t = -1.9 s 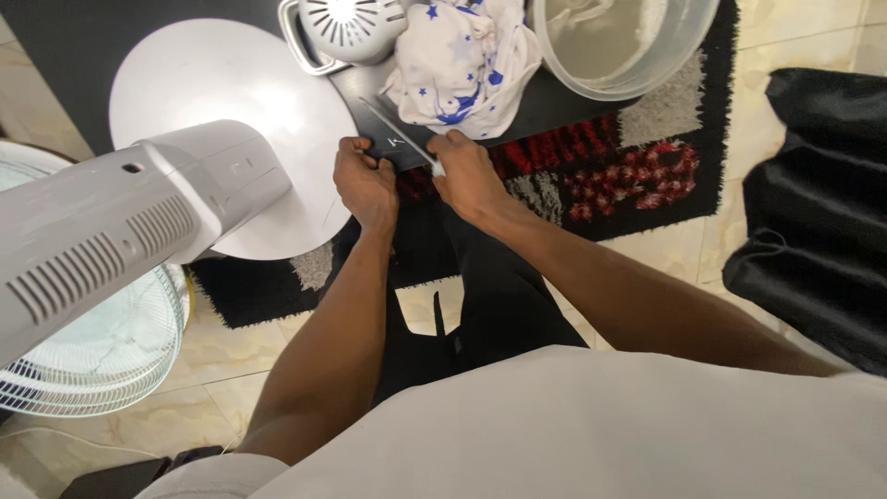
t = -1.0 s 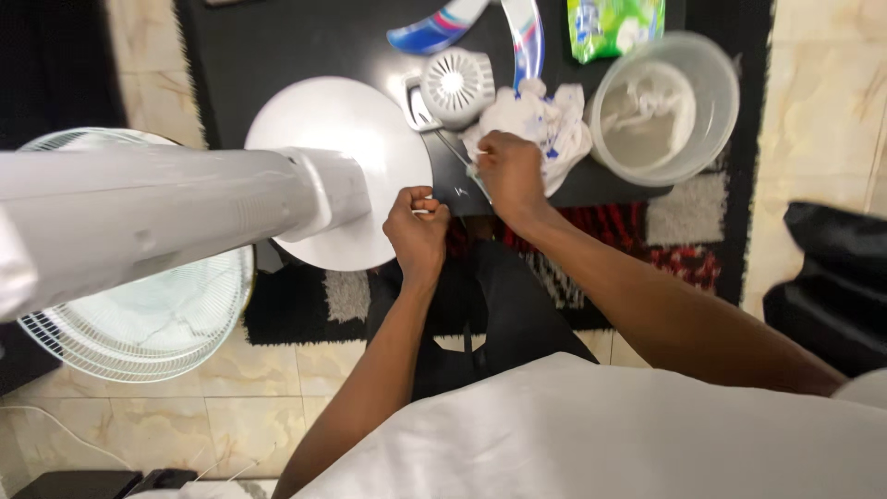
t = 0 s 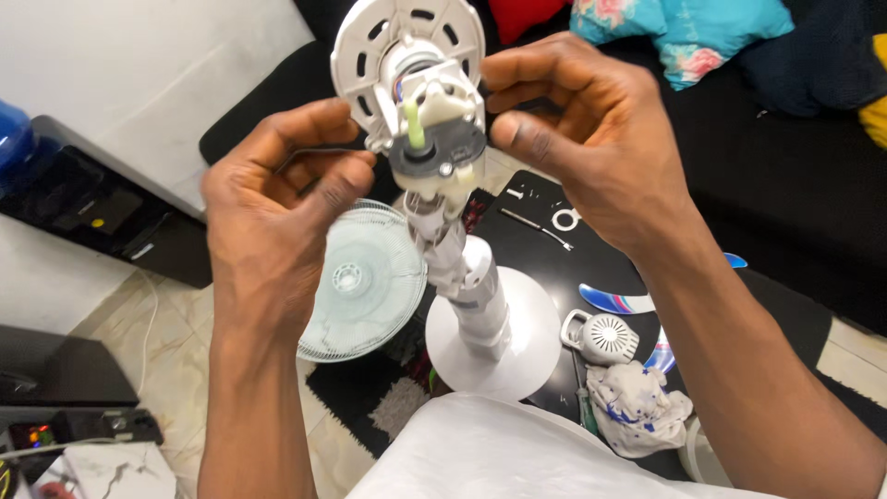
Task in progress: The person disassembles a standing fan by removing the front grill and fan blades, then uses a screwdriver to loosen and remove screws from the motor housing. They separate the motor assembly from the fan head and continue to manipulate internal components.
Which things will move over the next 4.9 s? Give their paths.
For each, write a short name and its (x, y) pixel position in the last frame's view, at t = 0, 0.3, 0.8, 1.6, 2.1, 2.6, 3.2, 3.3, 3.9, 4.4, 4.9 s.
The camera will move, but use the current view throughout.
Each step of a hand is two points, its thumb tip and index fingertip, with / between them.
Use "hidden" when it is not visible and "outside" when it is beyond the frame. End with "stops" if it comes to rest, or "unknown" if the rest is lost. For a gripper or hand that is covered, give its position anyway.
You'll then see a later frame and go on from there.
left hand: (378, 177)/(350, 117) (446, 209)/(389, 84) (455, 182)/(398, 85) (459, 189)/(402, 103) (456, 188)/(401, 94) (455, 196)/(402, 103) (439, 201)/(401, 99) (443, 203)/(401, 99) (478, 204)/(408, 105) (508, 183)/(428, 105) (505, 179)/(435, 105)
right hand: (497, 134)/(488, 78) (493, 170)/(469, 70) (472, 191)/(465, 74) (468, 188)/(465, 69) (463, 184)/(458, 63) (460, 165)/(467, 61) (434, 267)/(477, 71) (418, 255)/(491, 65) (436, 220)/(477, 102) (460, 214)/(482, 102) (479, 229)/(482, 116)

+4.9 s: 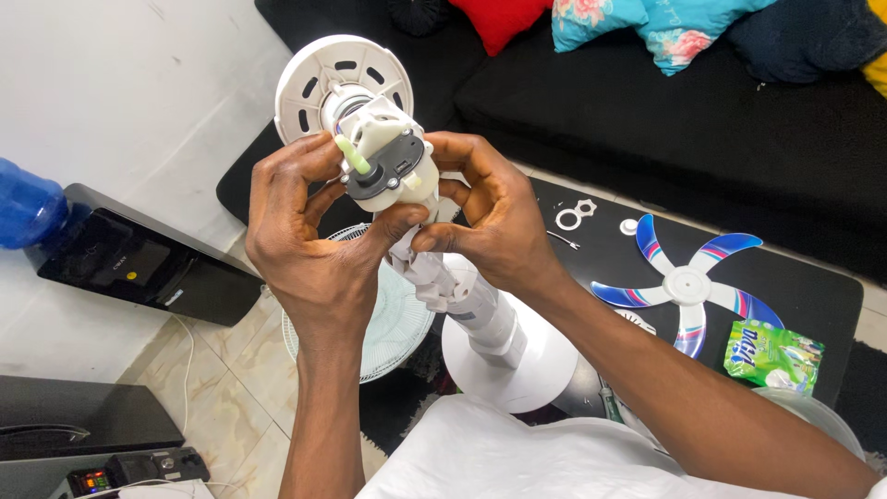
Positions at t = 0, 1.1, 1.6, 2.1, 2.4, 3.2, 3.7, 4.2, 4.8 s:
white fan motor assembly with black gearbox: (374, 132) (375, 127) (371, 125) (366, 125) (361, 126) (352, 135) (345, 141) (340, 145) (335, 149)
left hand: (433, 206)/(361, 151) (429, 207)/(355, 142) (429, 206)/(357, 138) (425, 209)/(348, 141) (352, 192)/(324, 142) (327, 181)/(308, 143) (356, 211)/(281, 149) (379, 207)/(279, 153) (375, 214)/(284, 164)
right hand: (417, 253)/(416, 150) (435, 193)/(416, 128) (433, 190)/(428, 137) (430, 192)/(420, 135) (422, 194)/(418, 137) (418, 192)/(432, 169) (413, 188)/(427, 150) (408, 197)/(418, 158) (391, 202)/(404, 149)

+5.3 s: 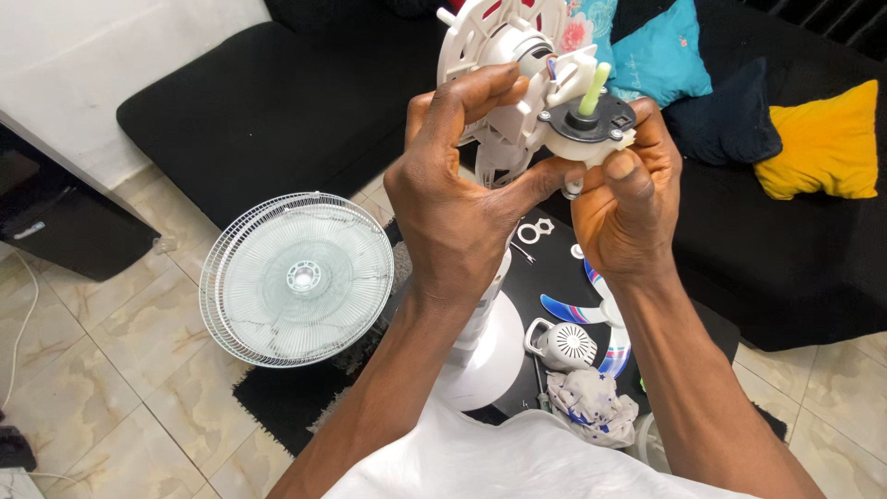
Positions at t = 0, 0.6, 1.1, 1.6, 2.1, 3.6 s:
white fan motor assembly with black gearbox: (554, 87) (562, 89) (578, 90) (574, 89) (577, 93) hidden
left hand: (585, 169)/(513, 85) (583, 177)/(520, 79) (584, 180)/(525, 78) (580, 182)/(520, 80) (586, 209)/(511, 89) (536, 416)/(530, 410)
right hand: (618, 161)/(602, 129) (623, 172)/(607, 112) (633, 184)/(623, 103) (610, 186)/(617, 101) (601, 207)/(618, 103) (550, 427)/(554, 420)

